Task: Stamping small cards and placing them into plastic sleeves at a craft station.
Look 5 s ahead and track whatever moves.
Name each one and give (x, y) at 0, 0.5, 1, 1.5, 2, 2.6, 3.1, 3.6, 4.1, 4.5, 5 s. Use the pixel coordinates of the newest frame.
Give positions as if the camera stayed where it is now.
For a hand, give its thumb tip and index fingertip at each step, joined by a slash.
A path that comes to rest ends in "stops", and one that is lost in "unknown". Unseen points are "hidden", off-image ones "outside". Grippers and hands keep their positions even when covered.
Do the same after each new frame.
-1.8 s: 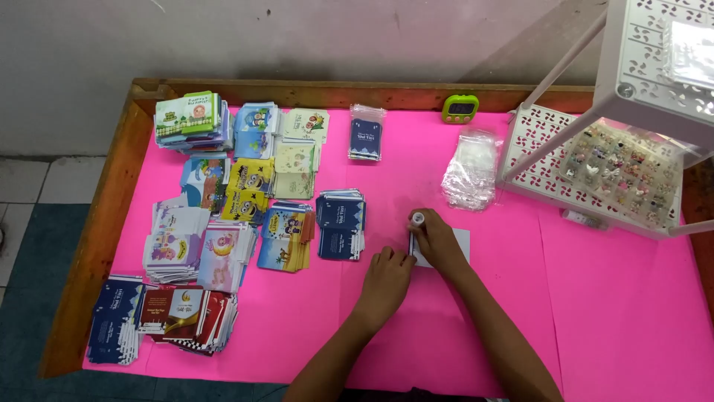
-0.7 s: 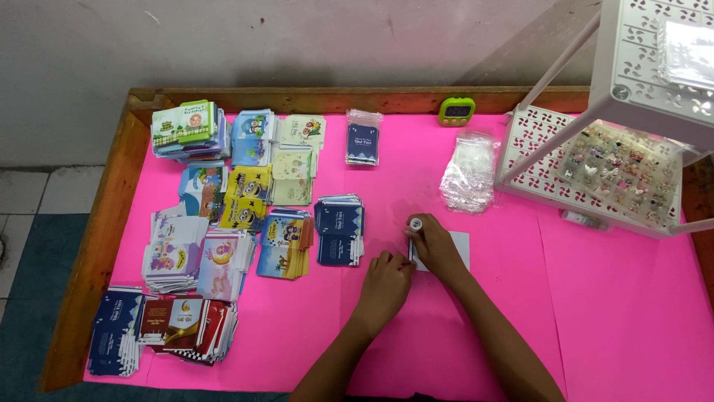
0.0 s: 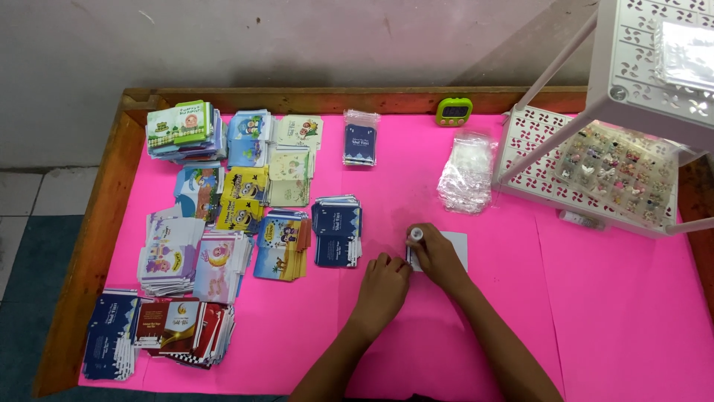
white glue stick: (415, 236) (428, 223) (416, 226) (415, 255) (413, 233) (413, 230) (414, 252) (414, 231) (416, 252) (412, 228) (411, 250)
right hand: (409, 239)/(408, 234) (421, 226)/(421, 221) (408, 228)/(409, 223) (410, 258)/(406, 252) (408, 237)/(406, 229) (409, 234)/(406, 227) (410, 256)/(407, 251) (408, 233)/(408, 229) (412, 257)/(409, 251) (409, 230)/(406, 224) (409, 255)/(404, 248)

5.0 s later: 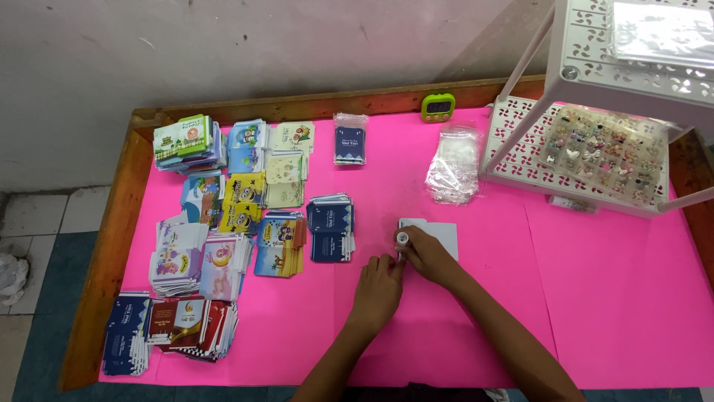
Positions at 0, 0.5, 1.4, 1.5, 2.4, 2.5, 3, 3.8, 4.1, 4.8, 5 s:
white glue stick: (402, 240) (402, 248) (403, 223) (403, 220) (403, 226) (406, 232) (408, 236) (421, 229) (401, 231) (404, 242) (402, 233)
left hand: (396, 278)/(401, 264) (381, 264)/(385, 256) (397, 261)/(394, 244) (398, 261)/(398, 249) (401, 272)/(398, 264) (402, 273)/(399, 267) (401, 274)/(402, 266) (407, 265)/(402, 256) (403, 265)/(401, 264) (394, 282)/(401, 270) (390, 286)/(401, 269)
right hand: (400, 246)/(395, 239) (400, 253)/(393, 246) (399, 228)/(396, 221) (400, 224)/(397, 218) (399, 230)/(396, 224) (401, 235)/(398, 230) (403, 239)/(401, 237) (413, 233)/(414, 227) (398, 236)/(395, 227) (403, 247)/(398, 238) (398, 238)/(396, 232)

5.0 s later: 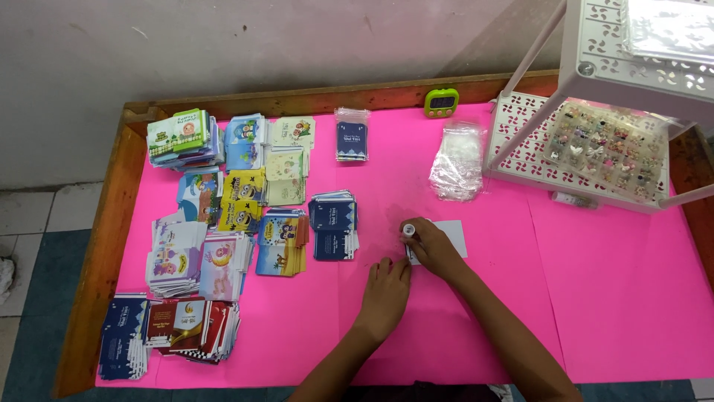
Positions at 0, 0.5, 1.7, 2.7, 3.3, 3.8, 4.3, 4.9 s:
white glue stick: (408, 231) (411, 243) (412, 241) (415, 251) (410, 237) (410, 234) (413, 235) (446, 233)
left hand: (396, 284)/(407, 267) (397, 283)/(406, 265) (398, 281)/(405, 268) (400, 282)/(406, 266) (398, 279)/(405, 265) (399, 278)/(406, 267) (407, 270)/(405, 261) (413, 262)/(410, 259)
right hand: (404, 236)/(402, 230) (409, 248)/(405, 245) (408, 245)/(407, 242) (409, 256)/(408, 253) (406, 240)/(405, 238) (405, 237)/(407, 239) (408, 239)/(404, 232) (443, 235)/(438, 229)

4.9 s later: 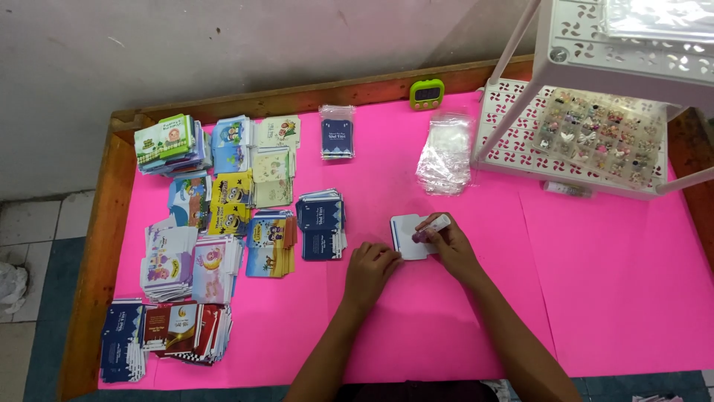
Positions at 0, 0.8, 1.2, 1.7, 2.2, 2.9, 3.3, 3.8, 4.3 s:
white glue stick: (432, 228) (428, 243) (422, 238) (442, 237) (412, 245) stops
white card with blue edges: (423, 236) (409, 223) stops
right hand: (428, 231)/(423, 225) (419, 249)/(418, 241) (416, 238)/(417, 231) (426, 229)/(433, 233) (406, 252)/(405, 243) stops

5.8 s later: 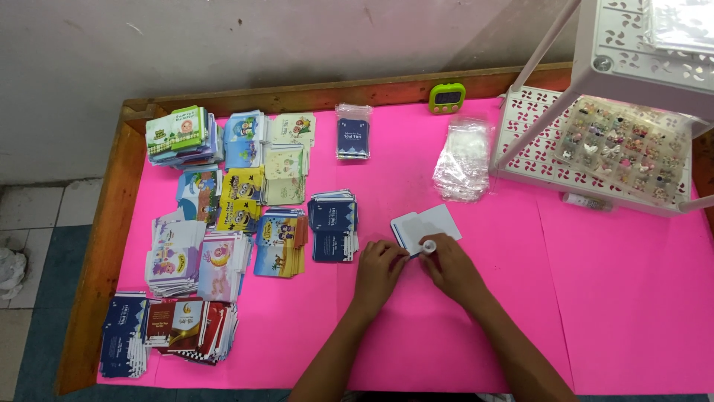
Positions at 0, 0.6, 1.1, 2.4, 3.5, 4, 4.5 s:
white glue stick: (428, 247) (418, 255) (411, 248) (426, 243) (405, 238) (396, 216) (413, 245)
right hand: (424, 257)/(423, 247) (412, 263)/(411, 254) (404, 258)/(407, 248) (416, 253)/(420, 242) (398, 246)/(398, 235) (388, 226)/(390, 213) (408, 253)/(407, 244)

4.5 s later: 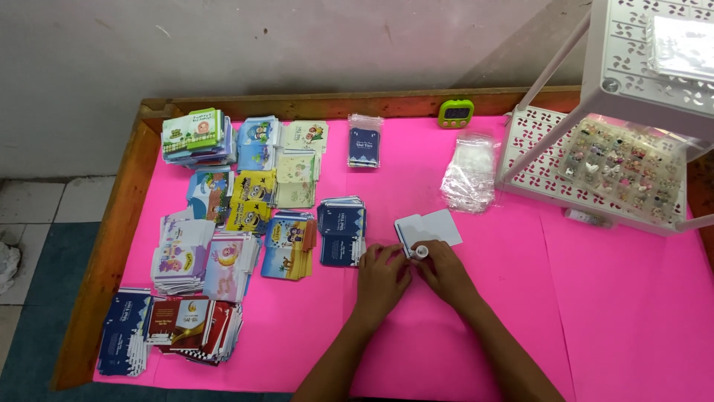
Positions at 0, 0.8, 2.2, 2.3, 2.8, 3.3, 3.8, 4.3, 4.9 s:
white glue stick: (421, 252) (422, 250) (437, 252) (442, 253) (474, 237) (463, 220) (468, 252) (461, 219) (462, 229)
left hand: (406, 269)/(405, 264) (406, 267)/(406, 264) (407, 263)/(406, 263) (406, 263)/(405, 262) (432, 273)/(432, 257) (452, 282)/(450, 257) stops
right hand: (415, 260)/(415, 251) (415, 258)/(414, 247) (432, 262)/(432, 253) (438, 264)/(437, 252) (462, 248)/(464, 235) (458, 229)/(460, 215) (461, 262)/(461, 246) (457, 227)/(456, 217) (459, 237)/(458, 226)

